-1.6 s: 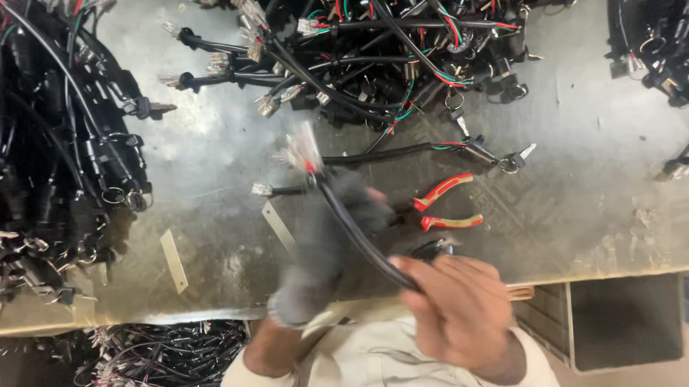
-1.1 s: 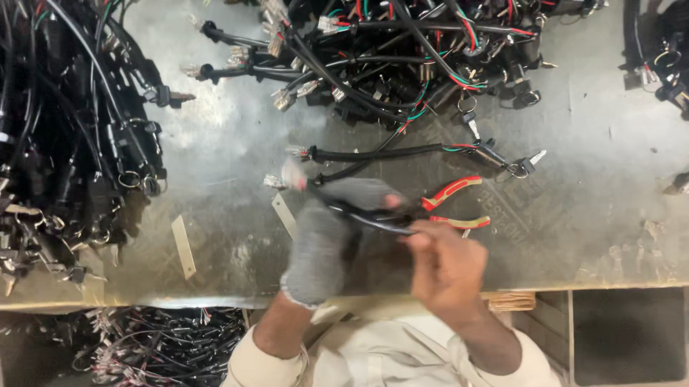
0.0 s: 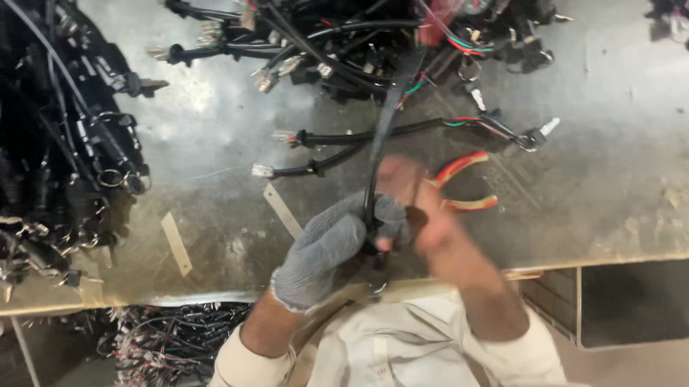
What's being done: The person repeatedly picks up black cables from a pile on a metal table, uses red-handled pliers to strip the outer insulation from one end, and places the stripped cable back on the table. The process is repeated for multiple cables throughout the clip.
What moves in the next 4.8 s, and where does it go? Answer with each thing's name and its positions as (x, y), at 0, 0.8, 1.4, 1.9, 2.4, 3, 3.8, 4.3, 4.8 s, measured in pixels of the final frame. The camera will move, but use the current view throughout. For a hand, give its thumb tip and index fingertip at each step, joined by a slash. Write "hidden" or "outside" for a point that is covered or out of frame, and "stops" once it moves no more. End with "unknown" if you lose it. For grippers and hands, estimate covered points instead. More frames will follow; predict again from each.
red-handled pliers: (450, 185) (450, 185) (450, 185) (450, 185) (450, 185) (420, 215) (412, 231) (408, 241) (406, 217)
black cable with key switch: (379, 156) (282, 195) (327, 172) (304, 254) (333, 127) (431, 196) (420, 161) (435, 155) (387, 191)
left hand: (354, 245)/(382, 238) (395, 246)/(360, 186) (403, 260)/(395, 212) (397, 306)/(400, 285) (336, 222)/(347, 194) (358, 245)/(369, 204) (385, 252)/(363, 203) (373, 249)/(365, 201) (356, 256)/(338, 192)
right hand: (433, 224)/(399, 182) (417, 235)/(407, 209) (403, 246)/(393, 241) (401, 295)/(381, 257) (394, 256)/(414, 191) (421, 220)/(412, 199) (409, 237)/(416, 218) (401, 244)/(414, 225) (388, 228)/(405, 196)

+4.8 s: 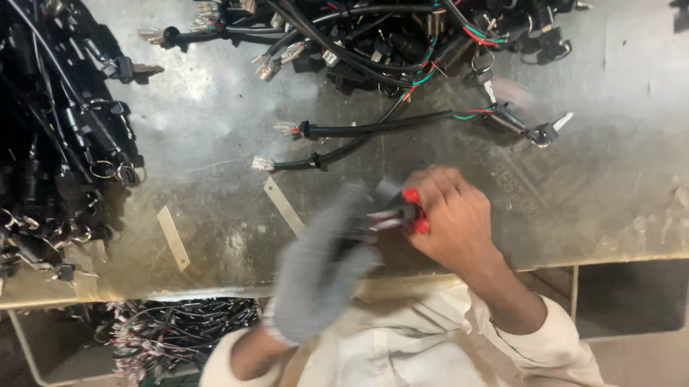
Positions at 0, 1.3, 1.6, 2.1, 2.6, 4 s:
red-handled pliers: (410, 213) (424, 188) stops
black cable with key switch: (409, 123) (501, 241) (338, 232) (500, 299) (498, 238) (307, 181)
left hand: (360, 255)/(342, 187) (447, 270)/(436, 222) (344, 234)/(336, 227) (489, 323)/(481, 303) (447, 282)/(450, 245) (364, 215)/(367, 182)
right hand: (391, 224)/(410, 191) (511, 269)/(473, 240) (364, 240)/(370, 231) (673, 297)/(585, 324) outside/(627, 238) (394, 246)/(386, 216)

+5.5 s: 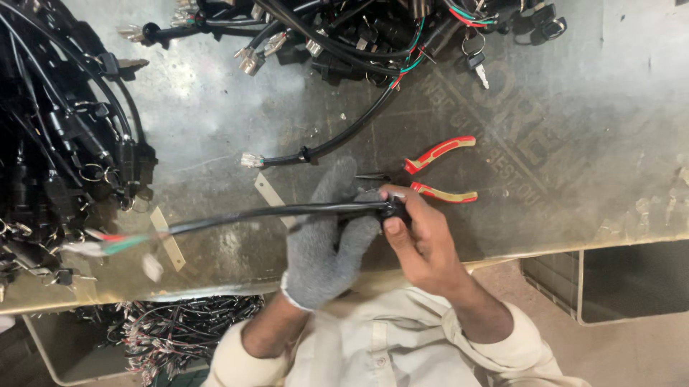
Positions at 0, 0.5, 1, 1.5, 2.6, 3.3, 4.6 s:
red-handled pliers: (416, 177) (416, 177) (416, 177) (416, 178) (402, 211) (405, 232) (462, 153)
black cable with key switch: (264, 212) (256, 194) (295, 118) (334, 110) (398, 113) (470, 126) hidden
left hand: (373, 222)/(354, 181) (377, 241)/(382, 204) (373, 229)/(375, 205) (328, 216)/(336, 190) (384, 257)/(357, 196) (367, 239)/(359, 196) (271, 178)/(232, 141)
right hand: (387, 223)/(383, 201) (380, 224)/(366, 220) (388, 233)/(382, 206) (407, 201)/(430, 153) (392, 223)/(394, 195) (395, 236)/(408, 210) (374, 64)/(392, 51)

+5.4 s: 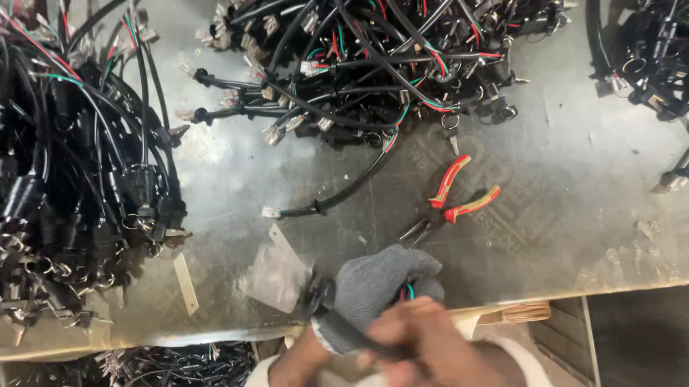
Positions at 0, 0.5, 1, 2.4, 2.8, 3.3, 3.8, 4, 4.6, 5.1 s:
red-handled pliers: (444, 209) (444, 209) (444, 209) (444, 209) (444, 209) (444, 209) (444, 209) (444, 209) (476, 241) (405, 259)
black cable with key switch: (377, 346) (334, 252) (492, 332) (298, 240) (314, 201) (310, 243) (350, 175) (334, 167) (446, 209) (425, 215)
left hand: (411, 295)/(415, 262) (334, 259)/(346, 245) (468, 347)/(475, 331) (387, 279)/(381, 252) (383, 264)/(372, 238) (387, 312)/(388, 291) (377, 265)/(385, 240) (345, 250)/(350, 220) (407, 302)/(393, 256) (392, 294)/(360, 225)
right hand: (396, 351)/(389, 331) (390, 265)/(395, 235) (605, 244)/(616, 259) (394, 274)/(388, 248) (390, 265)/(378, 256) (387, 303)/(370, 292) (387, 279)/(383, 246) (376, 311)/(382, 236) (431, 251)/(427, 243) (379, 256)/(411, 248)

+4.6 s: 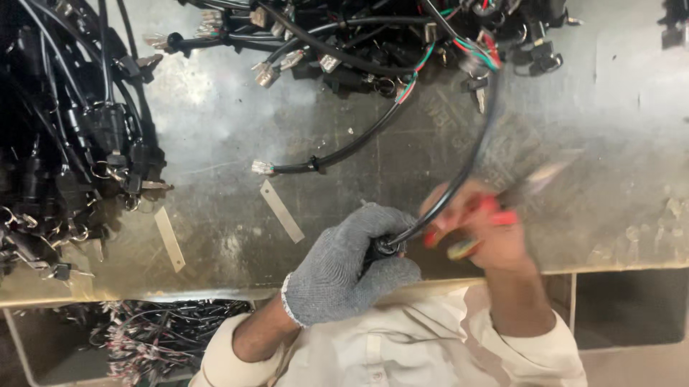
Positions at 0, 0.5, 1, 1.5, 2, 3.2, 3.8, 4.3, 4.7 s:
red-handled pliers: (495, 211) (411, 224) (406, 231) (410, 241) (427, 239) (407, 249) (410, 242) (400, 215) (439, 166)
black cable with key switch: (465, 172) (439, 178) (422, 153) (425, 143) (463, 193) (447, 170) (497, 211) (387, 190) hidden
left hand: (410, 271)/(399, 222) (394, 261)/(363, 184) (396, 260)/(374, 209) (386, 254)/(375, 216) (398, 284)/(399, 220) (377, 272)/(378, 214) (401, 317)/(407, 237) (352, 246)/(336, 207) (186, 177)/(107, 159)
right hand: (439, 216)/(435, 206) (380, 217)/(416, 211) (396, 239)/(395, 212) (404, 248)/(411, 229) (413, 233)/(426, 224) (399, 243)/(402, 225) (365, 239)/(399, 227) (397, 217)/(412, 196) (445, 94)/(477, 59)

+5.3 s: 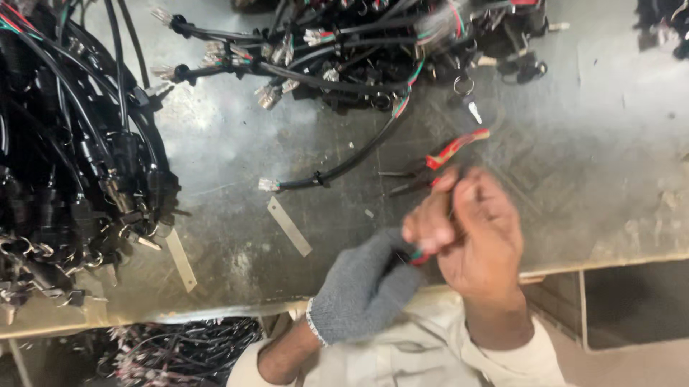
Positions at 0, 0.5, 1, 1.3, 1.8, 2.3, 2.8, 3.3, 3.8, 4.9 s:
black cable with key switch: (454, 199) (408, 288) (385, 238) (527, 341) (359, 179) (293, 223) (273, 256) (301, 225) (346, 157) (324, 135)
left hand: (406, 271)/(407, 250) (339, 193)/(373, 180) (393, 242)/(403, 219) (494, 340)/(500, 310) (331, 215)/(361, 217) (362, 233)/(357, 208) (381, 260)/(361, 230) (385, 260)/(377, 236) (386, 234)/(356, 186) (359, 229)/(366, 197)
right hand: (480, 190)/(446, 187) (418, 311)/(418, 300) (472, 289)/(452, 219) outside/(683, 367) (444, 144)/(425, 122) (398, 235)/(401, 212) (403, 242)/(392, 210) (390, 252)/(383, 224) (396, 233)/(383, 230) (369, 285)/(383, 202)

